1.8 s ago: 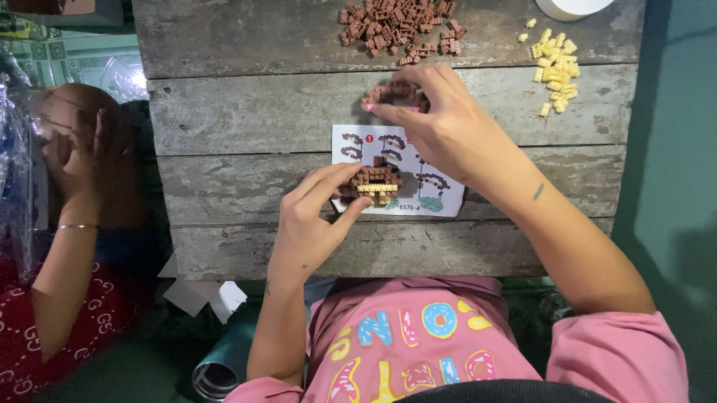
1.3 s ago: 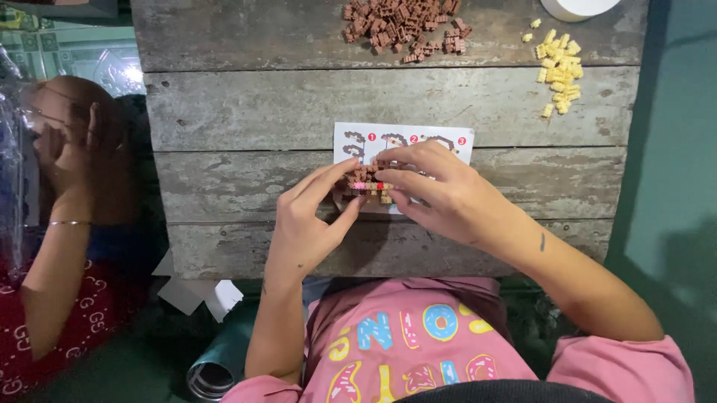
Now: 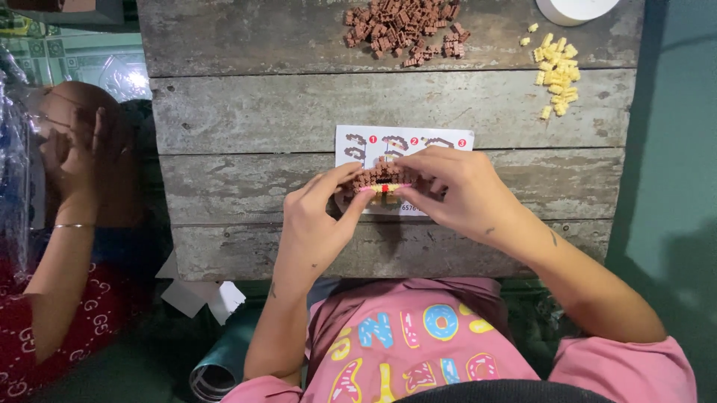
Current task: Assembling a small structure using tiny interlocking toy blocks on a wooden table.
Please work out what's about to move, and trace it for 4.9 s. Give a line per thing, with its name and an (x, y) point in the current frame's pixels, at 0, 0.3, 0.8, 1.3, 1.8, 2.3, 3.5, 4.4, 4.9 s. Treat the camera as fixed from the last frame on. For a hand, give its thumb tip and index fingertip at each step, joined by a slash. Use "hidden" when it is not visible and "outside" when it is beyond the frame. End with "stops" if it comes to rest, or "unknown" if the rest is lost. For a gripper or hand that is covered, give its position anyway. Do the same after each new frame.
brown and yellow block structure: (383, 195) (388, 190) (440, 107) (443, 115) (434, 112) (433, 109) (419, 101) (365, 134) (350, 136)
brown block arch with pink strip: (384, 179) (388, 178) (439, 128) (440, 136) (435, 131) (433, 127) (422, 99) (368, 127) (353, 129)
white instruction sheet: (403, 171) (403, 171) (403, 171) (403, 171) (403, 171) (403, 171) (403, 171) (375, 176) (365, 176)
left hand: (370, 189)/(361, 165) (377, 188)/(369, 169) (417, 144)/(416, 121) (436, 145)/(427, 131) (431, 153)/(418, 73) (426, 141)/(431, 88) (401, 115)/(407, 83) (354, 119)/(359, 118) (340, 121)/(343, 119)
right hand: (403, 189)/(397, 165) (404, 188)/(397, 164) (440, 136)/(456, 109) (440, 135)/(457, 129) (440, 133)/(452, 112) (435, 130)/(439, 111) (474, 94)/(474, 86) (434, 191)/(436, 160) (424, 216)/(408, 194)

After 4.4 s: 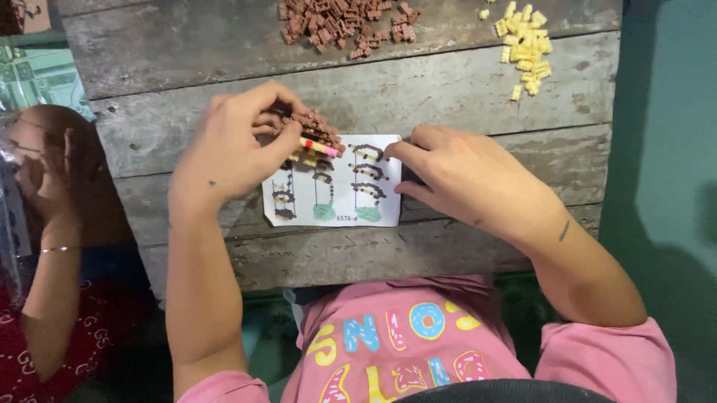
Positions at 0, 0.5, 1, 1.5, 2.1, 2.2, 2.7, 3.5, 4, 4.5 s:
brown and yellow block structure: (308, 140) (290, 146) (286, 176) (277, 181) (277, 181) (277, 181) hidden hidden hidden hidden
brown block arch with pink strip: (311, 132) (293, 137) (286, 163) (276, 168) (276, 168) (276, 168) hidden hidden hidden hidden
left hand: (297, 124)/(304, 122) (280, 129)/(285, 125) (269, 163)/(268, 163) (270, 71)/(280, 53) (297, 40)/(294, 46) (296, 44)/(292, 51) (344, 117)/(349, 123) (348, 118)/(353, 116) (349, 118)/(354, 114) (344, 120)/(348, 118)
right hand: (402, 188)/(400, 155) (393, 216)/(375, 194) (386, 206)/(381, 198) (364, 66)/(365, 57) (384, 91)/(385, 96) (390, 104)/(393, 104) (414, 112)/(403, 112) (375, 112)/(376, 113) (374, 112)/(374, 114) (371, 39)/(373, 34)

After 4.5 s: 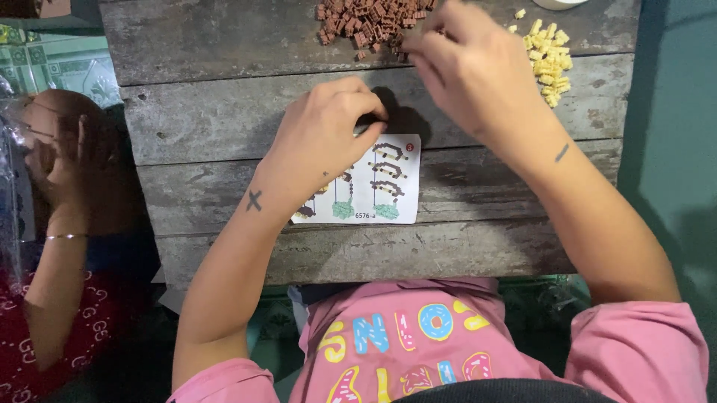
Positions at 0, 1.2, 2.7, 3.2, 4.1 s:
small brown brick: hidden (403, 112) hidden hidden (392, 129)
left hand: (378, 122)/(380, 121) (402, 132)/(396, 126) (399, 126)/(394, 129) (396, 134)/(398, 118) (393, 134)/(398, 117)
right hand: (412, 48)/(415, 43) (423, 110)/(426, 111) (419, 115)/(412, 114) (418, 43)/(430, 36) (425, 108)/(427, 109)

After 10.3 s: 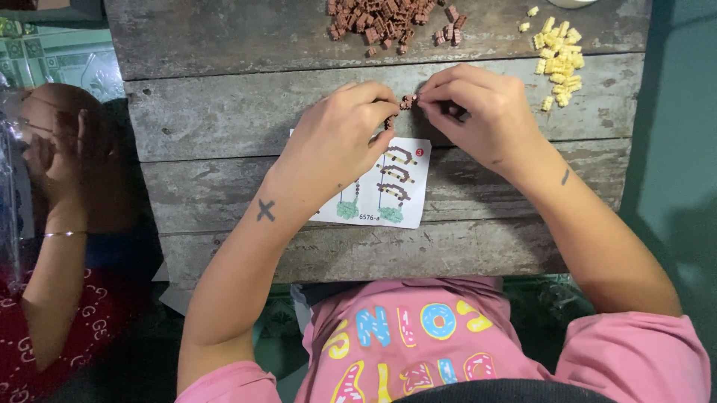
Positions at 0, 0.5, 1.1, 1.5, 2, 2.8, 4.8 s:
short brown brick: hidden hidden hidden (442, 52) (432, 97) stops
right hand: (422, 101)/(426, 101) (422, 102)/(426, 100) (456, 35)/(449, 21) (452, 46)/(453, 49) (439, 96)/(442, 99) (432, 96)/(440, 102) (473, 4)/outside

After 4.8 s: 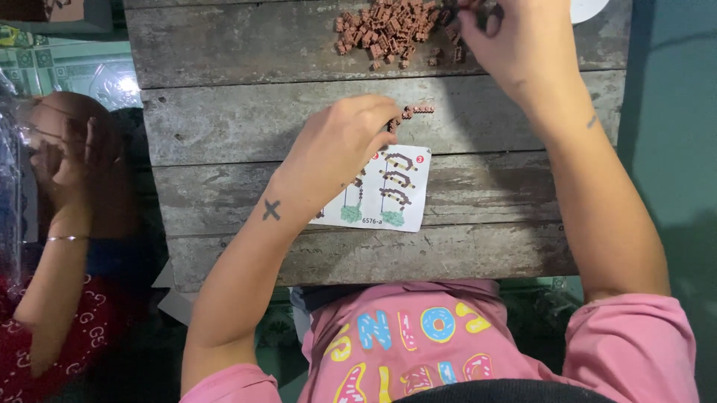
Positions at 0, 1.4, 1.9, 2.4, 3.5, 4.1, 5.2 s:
left hand: (392, 138)/(395, 119) (418, 115)/(425, 107) (426, 126)/(426, 113) (425, 131)/(425, 120) (426, 133)/(426, 120) (422, 132)/(427, 124) (392, 133)/(392, 128)
right hand: (469, 26)/(464, 17) (535, 54)/(537, 49) (434, 115)/(440, 108) (431, 121)/(439, 118) (426, 126)/(437, 120) (426, 133)/(437, 126) (440, 136)/(439, 123)

